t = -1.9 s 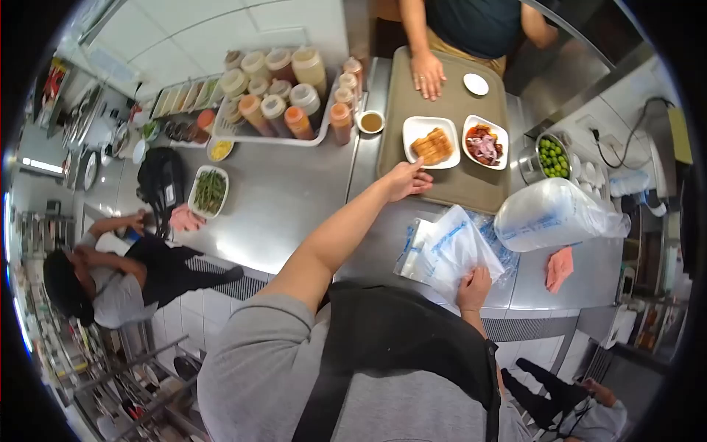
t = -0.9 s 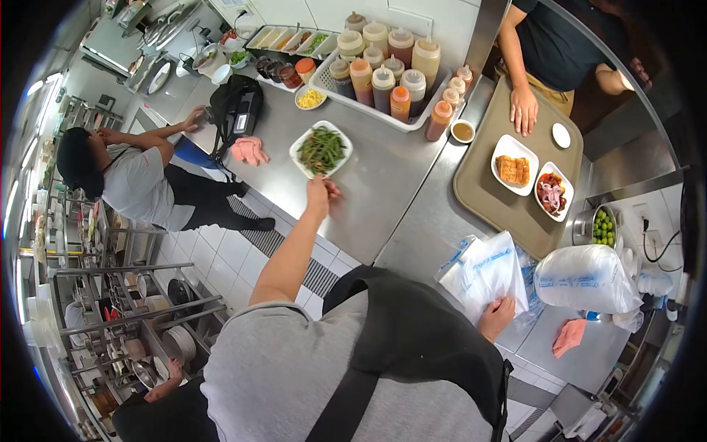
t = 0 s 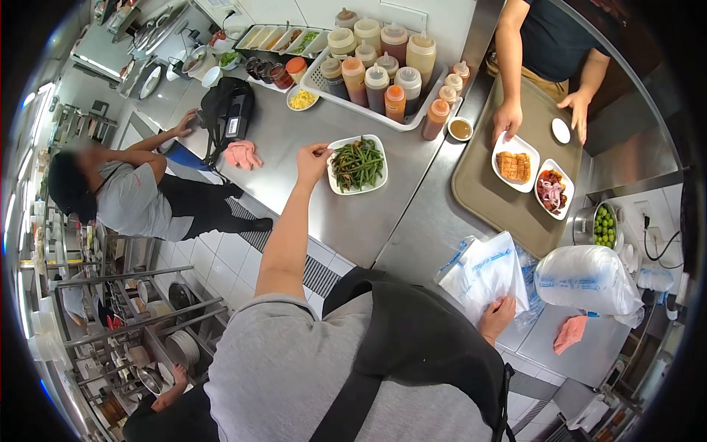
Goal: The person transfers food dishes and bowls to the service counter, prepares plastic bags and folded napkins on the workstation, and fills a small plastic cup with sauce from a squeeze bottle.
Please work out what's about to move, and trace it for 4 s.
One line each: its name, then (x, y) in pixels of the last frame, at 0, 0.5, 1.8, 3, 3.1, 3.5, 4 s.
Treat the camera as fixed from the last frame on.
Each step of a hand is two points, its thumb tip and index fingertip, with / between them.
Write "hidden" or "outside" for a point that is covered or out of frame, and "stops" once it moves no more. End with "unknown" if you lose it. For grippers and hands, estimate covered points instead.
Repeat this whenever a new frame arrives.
white square dish of green beans: (357, 165) (324, 141) (327, 141) (332, 144) (332, 143) (330, 144) (334, 138)
pink cleaning cloth: (243, 155) (243, 155) (339, 185) (358, 176) stops
left hand: (332, 152)/(331, 145) (263, 142)/(255, 143) (293, 147)/(294, 147) (337, 167)/(336, 170) (337, 166)/(336, 169) (336, 164)/(337, 167) (336, 160)/(337, 162)
right hand: (498, 304)/(500, 303) (506, 290)/(517, 276) (355, 131)/(354, 134) (370, 135)/(371, 135) (359, 128)/(360, 125) (346, 129)/(343, 125) (352, 139)/(350, 137)

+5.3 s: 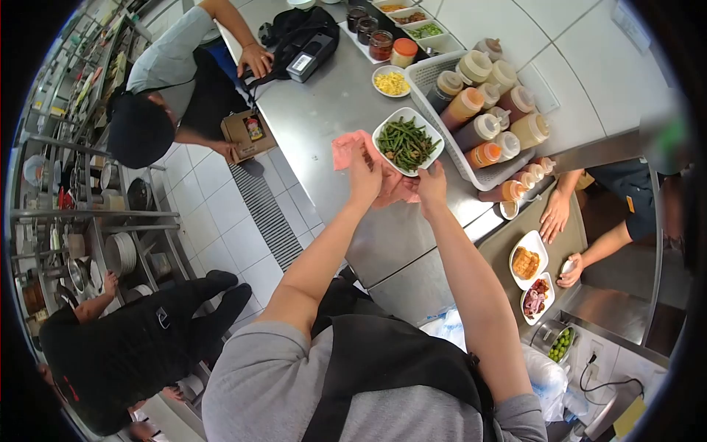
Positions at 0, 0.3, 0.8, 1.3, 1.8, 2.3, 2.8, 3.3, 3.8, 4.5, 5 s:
white square dish of green beans: (407, 141) (410, 158) (452, 237) (494, 295) (573, 281) (554, 245) (553, 256) stops
pink cleaning cloth: (381, 179) (406, 205) (315, 189) (366, 191) (476, 278) (391, 149) (440, 193) (447, 210) stops
left hand: (379, 160)/(365, 140) (413, 224)/(412, 210) (304, 179)/(303, 172) (377, 190)/(378, 177) (454, 287)/(469, 282) (385, 152)/(388, 146) (441, 205)/(442, 198) unknown
right hand: (420, 169)/(432, 159) (429, 184)/(439, 171) (467, 268)/(473, 248) (492, 327)/(503, 312) (563, 302)/(566, 297) (558, 265)/(559, 259) (494, 318)/(505, 307) (449, 378)/(459, 373) (448, 386)/(459, 380) (440, 376)/(450, 369) (485, 384)/(494, 379)

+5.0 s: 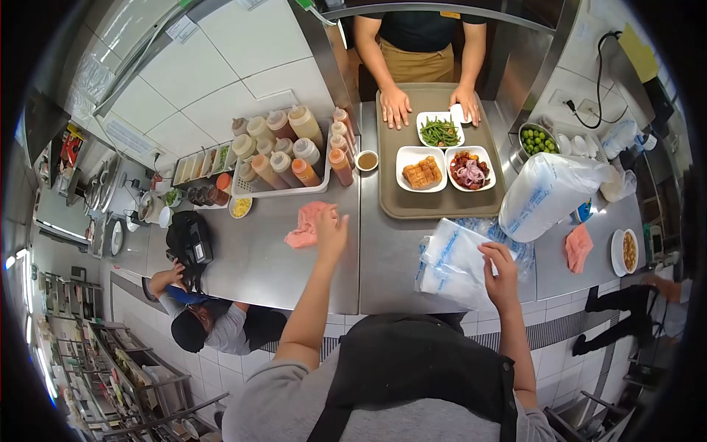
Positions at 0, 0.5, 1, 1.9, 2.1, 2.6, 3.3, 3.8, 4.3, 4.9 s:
clear plastic bag with blue print: (458, 263) (467, 259) (461, 259) (499, 259) (499, 256) (509, 257) (532, 244) (552, 259) (563, 262) (576, 253)
left hand: (347, 219)/(336, 208) (440, 290)/(445, 269) (472, 268)/(479, 247) (493, 233)/(476, 235) (489, 232)/(472, 233) (503, 243)/(498, 237) (488, 216)/(481, 241) (528, 216)/(514, 216) (546, 246)/(544, 236) (547, 258)/(544, 260)
right hand: (487, 260)/(483, 249) (471, 283)/(475, 268) (488, 257)/(488, 256) (535, 223)/(537, 224) (547, 218)/(547, 216) (550, 221)/(551, 220) (592, 210)/(595, 215) (586, 203)/(590, 211) (579, 210)/(581, 213) (591, 207)/(590, 219)

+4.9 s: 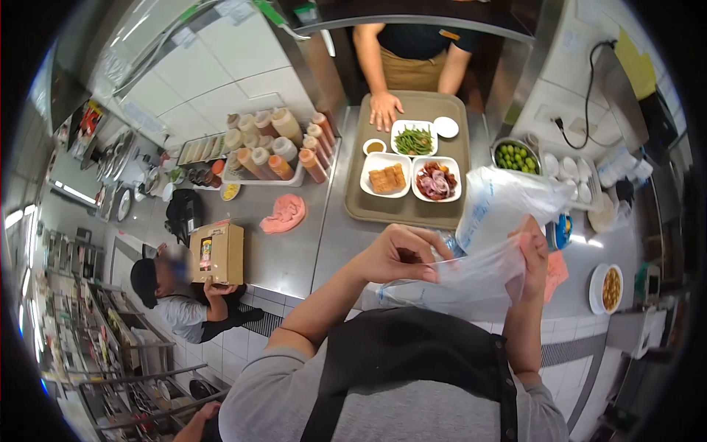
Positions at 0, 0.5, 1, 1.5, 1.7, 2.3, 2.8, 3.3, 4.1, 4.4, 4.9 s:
clear plastic bag with blue print: (475, 276) (476, 279) (526, 277) (511, 224) (516, 224) (483, 241) (440, 284) stops
left hand: (437, 274)/(436, 275) (458, 250)/(461, 252) (470, 258)/(467, 269) (473, 176)/(474, 179) (479, 178)/(473, 183) (476, 205)/(469, 217) (458, 212)/(450, 219) (430, 236)/(416, 226) (472, 294)/(462, 282) (539, 308)/(540, 297) (591, 294)/(583, 281)
right hand: (523, 231)/(522, 244) (525, 240)/(523, 250) (587, 239)/(583, 246) (549, 195)/(549, 195) (558, 202)/(558, 199) (515, 233)/(517, 225) (520, 255)/(514, 254) (578, 302)/(578, 297) (636, 293)/(639, 288) (636, 312)/(636, 311) (629, 303)/(619, 299)

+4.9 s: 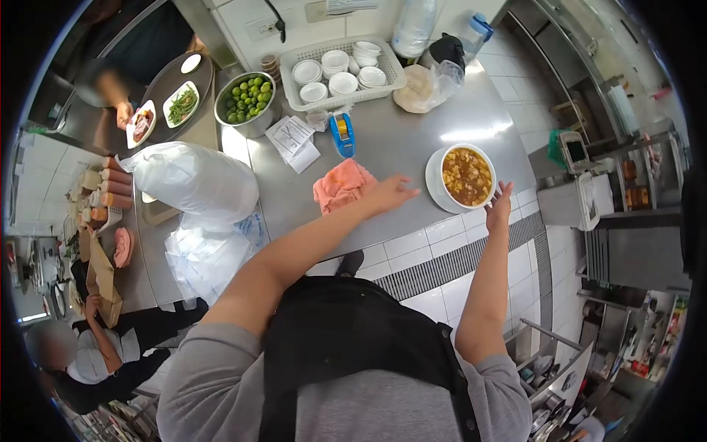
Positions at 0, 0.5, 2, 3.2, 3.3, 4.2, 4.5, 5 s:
white bowl of soup on a saucer: (465, 177) (458, 180) (139, 259) (121, 259) stops
left hand: (417, 195)/(406, 181) (431, 182)/(425, 180) (133, 280)/(139, 278) (177, 346)/(187, 355) (189, 364)/(196, 370) (160, 366)/(164, 368) (150, 351)/(153, 350) (165, 363)/(169, 366)
right hand: (512, 184)/(497, 183) (494, 180)/(484, 179) (136, 235)/(141, 236) (64, 242)/(61, 235) (62, 243)/(58, 234) (64, 213)/(65, 213) (73, 215)/(74, 215) (70, 211)/(71, 212)

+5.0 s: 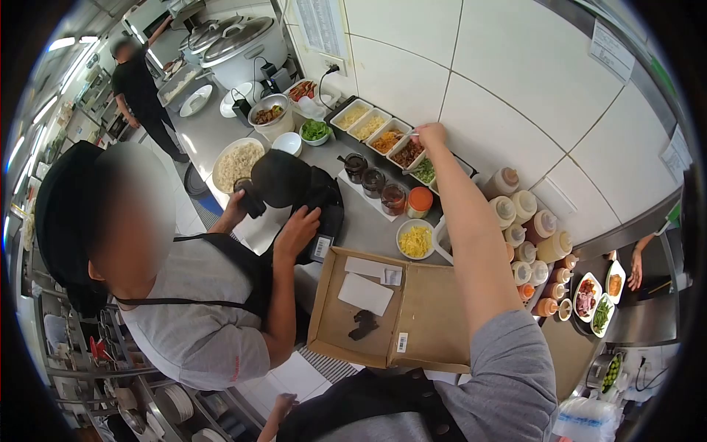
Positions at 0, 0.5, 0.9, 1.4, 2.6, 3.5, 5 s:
small metal spoon: (407, 135) (366, 92) (320, 104) (252, 139) (392, 136) hidden hidden
white bowl of fried rice: (237, 165) (237, 165) (237, 165) (237, 165) (237, 165) (274, 174) (610, 354)
left hand: (297, 394)/(295, 396) (297, 379)/(297, 380) (295, 397)/(295, 398) (267, 276)/(276, 267) (299, 392)/(300, 393) (292, 383)/(294, 384) (369, 414)/(365, 413)
right hand: (415, 128)/(414, 130) (387, 86)/(384, 87) (336, 94)/(336, 95) (264, 135)/(268, 135) (400, 120)/(399, 119) (296, 168)/(300, 175) (618, 383)/(616, 369)

